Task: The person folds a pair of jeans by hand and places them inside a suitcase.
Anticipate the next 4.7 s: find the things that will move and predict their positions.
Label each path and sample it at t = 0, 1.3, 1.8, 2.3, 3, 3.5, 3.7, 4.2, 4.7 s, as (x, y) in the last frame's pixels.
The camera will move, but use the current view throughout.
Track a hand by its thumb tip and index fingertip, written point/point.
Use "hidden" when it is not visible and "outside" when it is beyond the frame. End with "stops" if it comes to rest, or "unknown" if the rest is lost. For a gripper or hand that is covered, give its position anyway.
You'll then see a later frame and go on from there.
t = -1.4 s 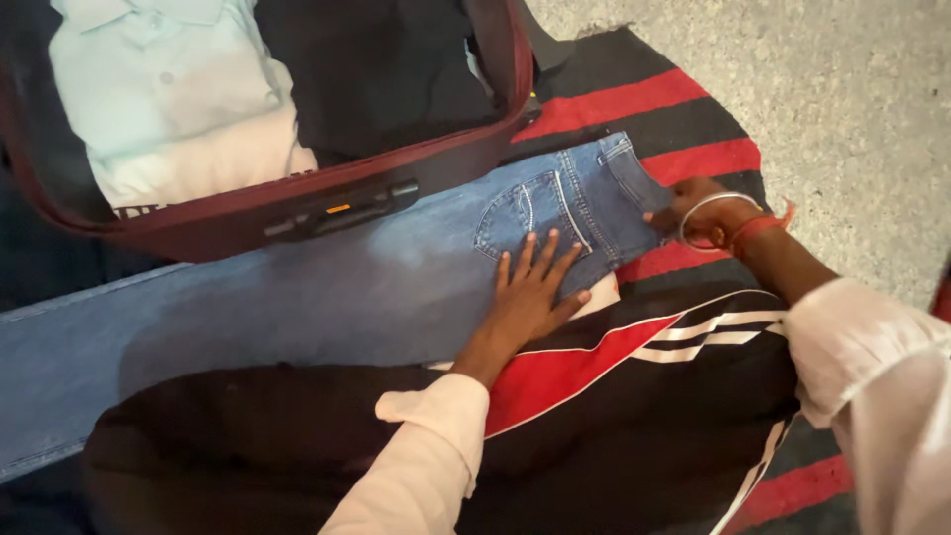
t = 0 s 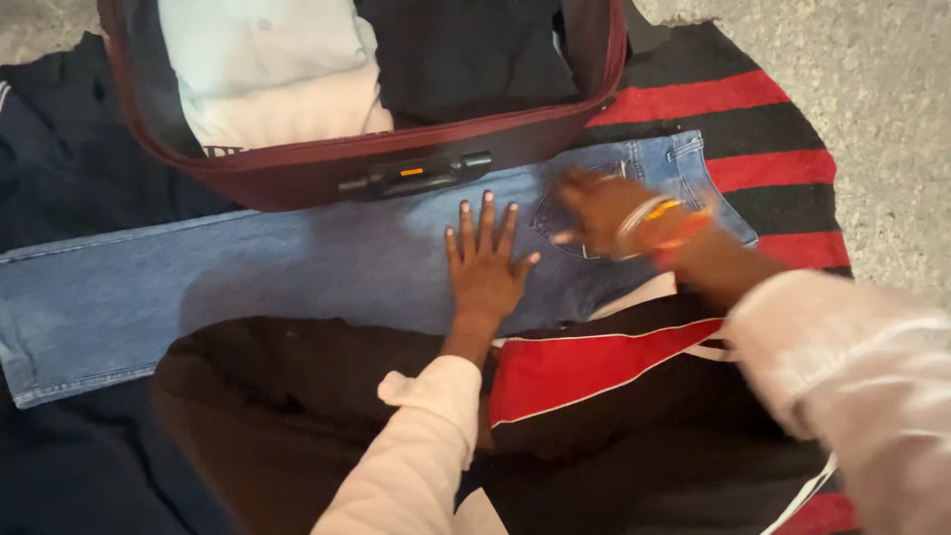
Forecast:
left hand: (537, 256)/(511, 206) (473, 261)/(449, 207) (454, 265)/(411, 218) (204, 295)/(178, 234) (225, 302)/(204, 255) (166, 301)/(116, 256) (158, 295)/(100, 255) (574, 286)/(568, 231) (504, 259)/(485, 206)
right hand: (563, 238)/(561, 182) (474, 257)/(475, 203) (460, 282)/(457, 231) (448, 279)/(447, 220) (293, 294)/(274, 241) (560, 234)/(565, 178) (678, 203)/(694, 145) (689, 212)/(728, 195) (709, 209)/(731, 202)

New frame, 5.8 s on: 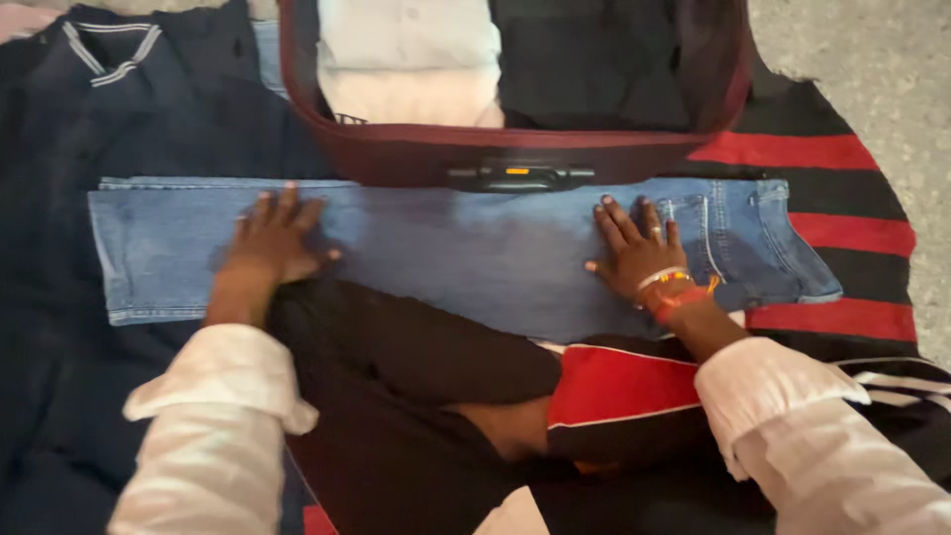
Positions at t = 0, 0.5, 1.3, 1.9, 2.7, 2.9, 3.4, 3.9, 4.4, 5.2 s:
blue jeans: (461, 256) (475, 250) (476, 244) (552, 260) (587, 266) (577, 264) (575, 263) (573, 262) (590, 257) (646, 261)
left hand: (334, 253)/(318, 192) (292, 249)/(271, 193) (157, 229)/(112, 217) (384, 219)/(362, 165) (498, 304)/(491, 258) (442, 264)/(438, 254) (425, 300)/(420, 227) (344, 273)/(289, 193) (383, 216)/(361, 184) (624, 299)/(614, 249)
right hand: (590, 267)/(602, 209) (374, 260)/(358, 206) (445, 262)/(440, 210) (469, 252)/(464, 216) (494, 227)/(464, 239) (465, 240)/(477, 231) (427, 262)/(428, 213) (420, 268)/(439, 211) (461, 247)/(460, 212) (600, 226)/(599, 222)

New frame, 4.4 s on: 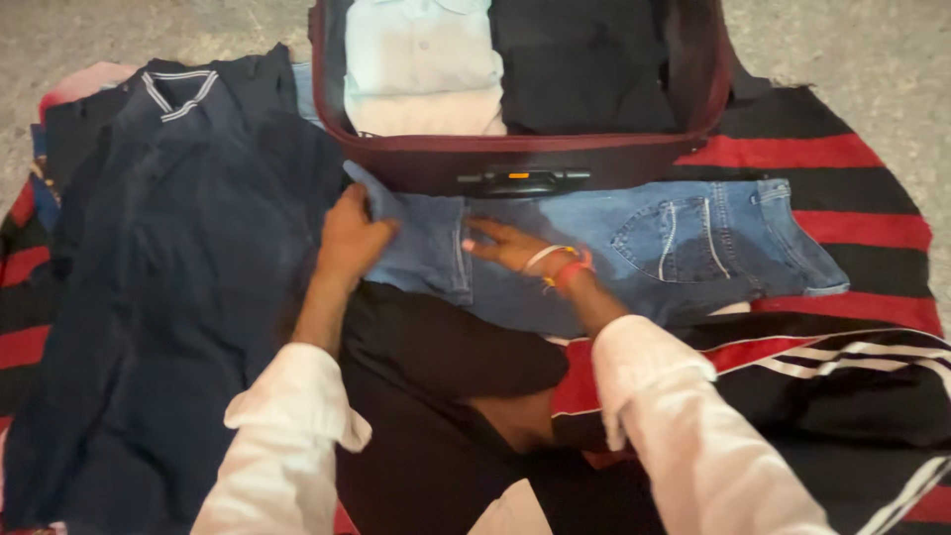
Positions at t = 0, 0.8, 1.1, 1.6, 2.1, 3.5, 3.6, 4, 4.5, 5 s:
blue jeans: (587, 253) (642, 256) (642, 252) (650, 252) (648, 252) (591, 251) (574, 249) (564, 262) (566, 260) (590, 239)
left hand: (396, 222)/(378, 196) (620, 289)/(606, 242) (550, 288)/(526, 224) (550, 276)/(522, 216) (571, 275)/(560, 223) (559, 227)/(577, 223) (495, 211)/(553, 215) (519, 252)/(512, 246) (501, 253)/(489, 255) (588, 232)/(577, 223)
right hand: (468, 250)/(468, 221) (599, 227)/(601, 226) (570, 246)/(613, 199) (550, 273)/(578, 222) (731, 186)/(751, 150) (625, 270)/(620, 241) (563, 271)/(566, 248) (496, 284)/(514, 259) (502, 347)/(508, 294) (587, 330)/(637, 278)

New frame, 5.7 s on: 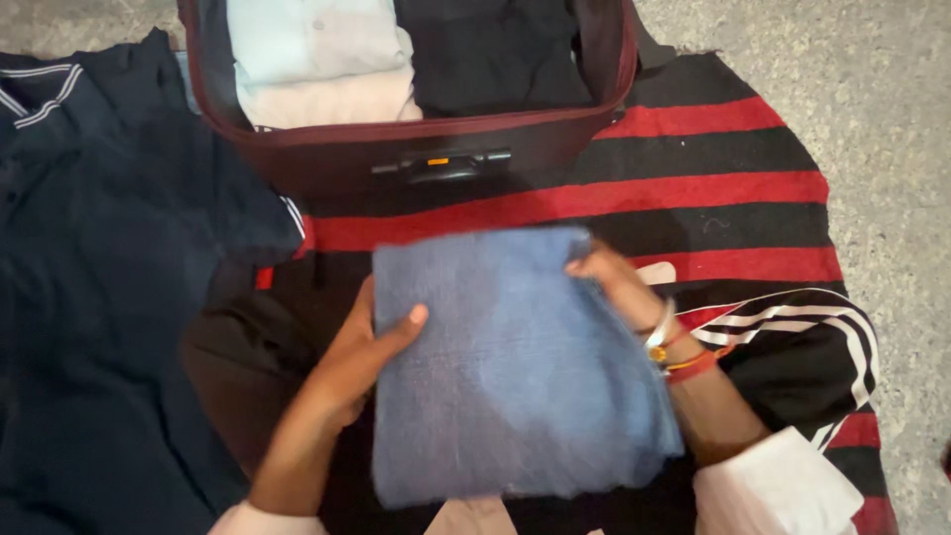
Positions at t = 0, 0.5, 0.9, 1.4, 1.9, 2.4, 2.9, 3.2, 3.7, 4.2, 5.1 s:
blue jeans: (513, 364) (486, 365) (499, 374) (490, 377) (486, 375) (495, 368) (493, 369) (494, 368) (500, 375) (497, 367) (499, 390)
left hand: (425, 313)/(400, 268) (425, 323)/(369, 267) (453, 366)/(422, 313) (450, 340)/(422, 298) (439, 304)/(407, 274) (491, 389)/(461, 327) (447, 407)/(404, 351) (463, 439)/(438, 373) (405, 322)/(362, 277) (425, 301)/(401, 249) (413, 366)/(390, 326)
right hand: (573, 264)/(556, 263) (554, 371)/(553, 302) (587, 389)/(614, 320) (552, 415)/(570, 334) (497, 343)/(523, 281) (518, 411)/(534, 333) (565, 433)/(592, 346) (559, 471)/(565, 378) (564, 316)/(598, 252) (541, 317)/(567, 257) (582, 402)/(586, 316)

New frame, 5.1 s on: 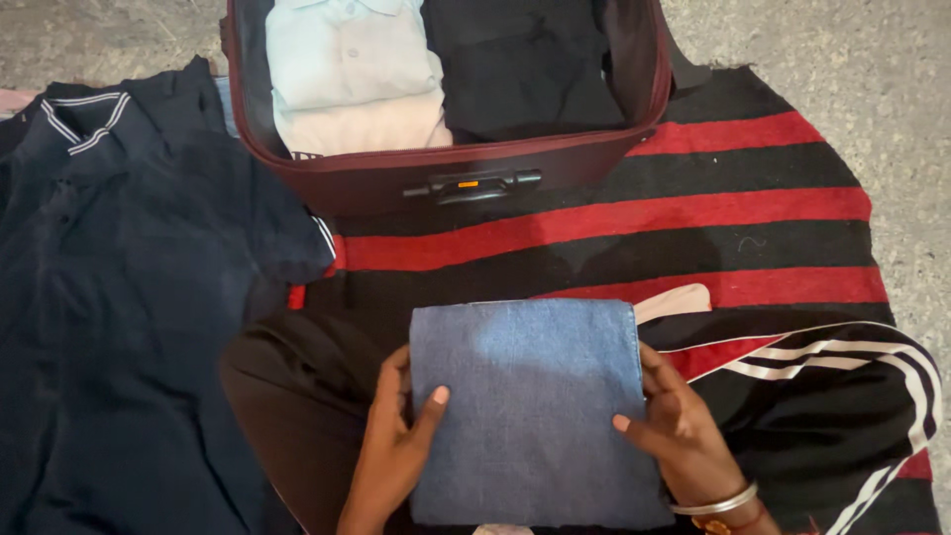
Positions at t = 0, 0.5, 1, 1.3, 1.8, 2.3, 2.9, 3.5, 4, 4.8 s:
blue jeans: (530, 413) (506, 374) (508, 351) (513, 234) (516, 47) (525, 32) (513, 38) (513, 37) (527, 8) (527, 8)
left hand: (445, 387)/(423, 345) (430, 345)/(413, 330) (438, 359)/(434, 311) (422, 263)/(421, 205) (438, 2)/outside (496, 15)/outside (507, 106)/(492, 34) (507, 109)/(492, 38) (500, 109)/(472, 58) (463, 229)/(464, 170)
right hand: (615, 429)/(619, 340) (584, 396)/(591, 321) (612, 385)/(614, 308) (646, 301)/(658, 204) (606, 45)/outside (605, 14)/outside (538, 59)/(551, 18) (533, 66)/(550, 20) (549, 93)/(562, 35) (593, 174)/(606, 110)

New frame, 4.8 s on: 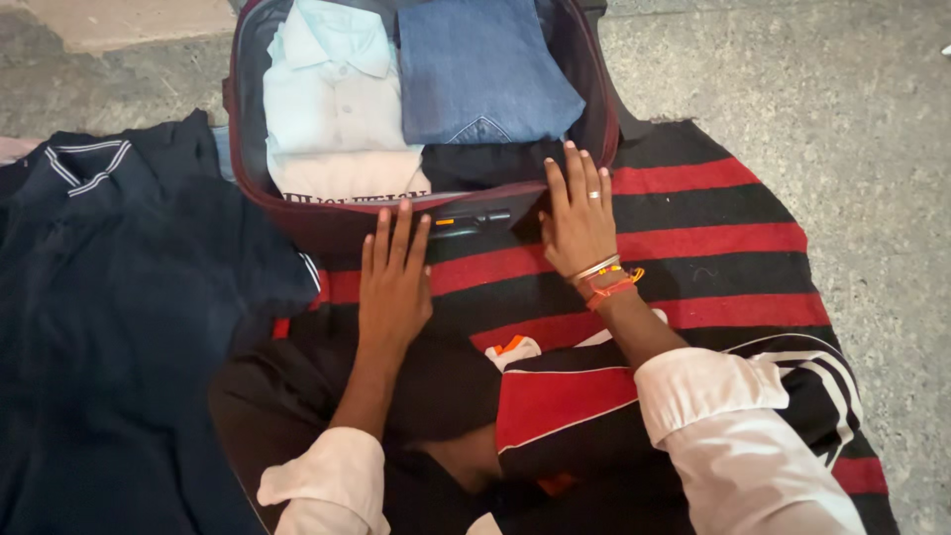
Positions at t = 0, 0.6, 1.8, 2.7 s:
left hand: (427, 269)/(424, 214) (435, 301)/(439, 250) (438, 323)/(440, 309) (291, 295)/(280, 277)
right hand: (546, 215)/(552, 158) (549, 235)/(565, 169) (523, 285)/(497, 268) (513, 323)/(497, 322)

